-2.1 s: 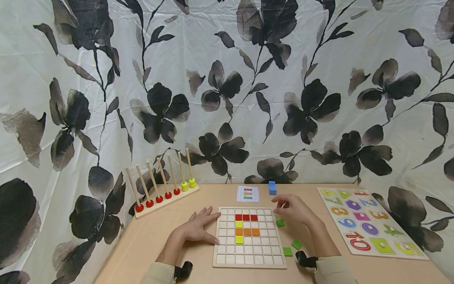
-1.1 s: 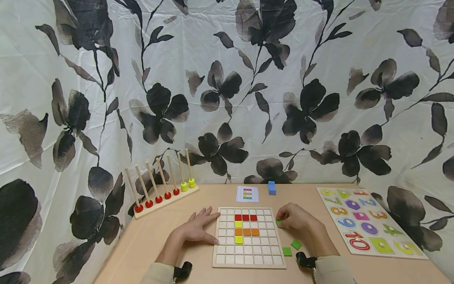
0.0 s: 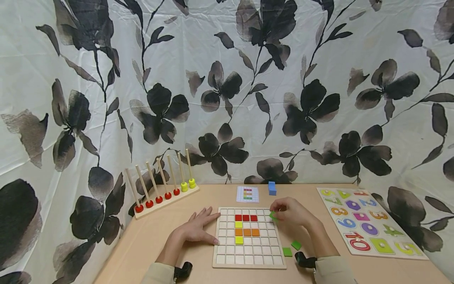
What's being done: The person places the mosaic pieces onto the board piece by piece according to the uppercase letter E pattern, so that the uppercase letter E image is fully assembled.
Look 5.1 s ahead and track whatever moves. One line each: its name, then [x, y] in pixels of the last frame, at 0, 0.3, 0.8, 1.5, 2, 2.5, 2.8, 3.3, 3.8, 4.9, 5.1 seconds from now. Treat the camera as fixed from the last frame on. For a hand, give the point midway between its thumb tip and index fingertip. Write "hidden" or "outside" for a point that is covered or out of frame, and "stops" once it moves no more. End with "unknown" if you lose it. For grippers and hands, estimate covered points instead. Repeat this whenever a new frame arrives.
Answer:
green square mosaic tile: [273, 215] [269, 211] [264, 211] [254, 217] [247, 224] [242, 234] [241, 240] [240, 248] stops
right hand: [272, 215] [269, 212] [264, 213] [254, 219] [247, 227] [242, 238] [242, 244] [241, 251] [240, 252] [275, 221] [278, 221]

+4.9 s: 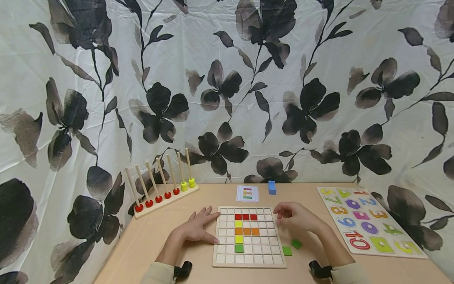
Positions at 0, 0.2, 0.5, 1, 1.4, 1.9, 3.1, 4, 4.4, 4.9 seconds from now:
green square mosaic tile: [287, 251] [287, 251] [287, 251] [287, 251] [286, 250] [287, 244] [286, 239] [286, 238] [282, 230] [274, 220]
right hand: [275, 220] [278, 220] [281, 228] [287, 247] [287, 250] [286, 245] [285, 241] [285, 241] [282, 232] [274, 221]

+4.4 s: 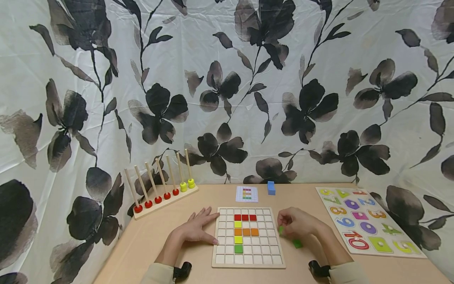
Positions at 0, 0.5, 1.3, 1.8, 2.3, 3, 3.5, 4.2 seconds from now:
green square mosaic tile: [282, 230] [273, 220] [252, 219] [250, 225] [248, 234] [249, 246] stops
right hand: [281, 232] [273, 222] [252, 222] [250, 228] [248, 238] [249, 250] stops

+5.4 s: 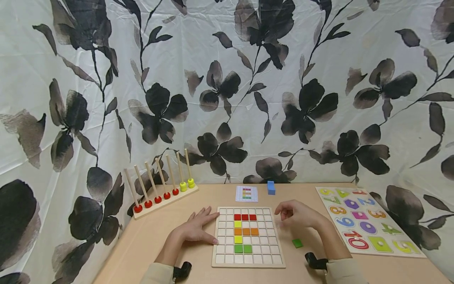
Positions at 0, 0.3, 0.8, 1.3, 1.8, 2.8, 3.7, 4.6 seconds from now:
green square mosaic tile: [297, 243] [297, 243] [297, 243] [294, 238] [292, 236] [284, 225] [269, 217] [258, 228]
right hand: [278, 222] [288, 229] [296, 243] [293, 241] [292, 239] [284, 225] [269, 219] [258, 231]

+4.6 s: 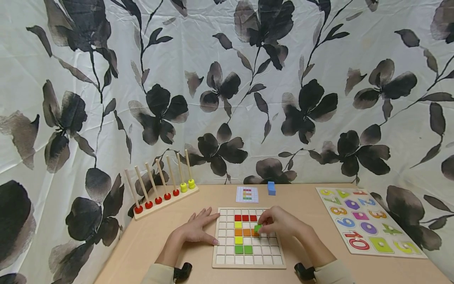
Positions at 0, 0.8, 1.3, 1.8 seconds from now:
green square mosaic tile: [258, 229] [257, 247] stops
right hand: [258, 231] [257, 250] stops

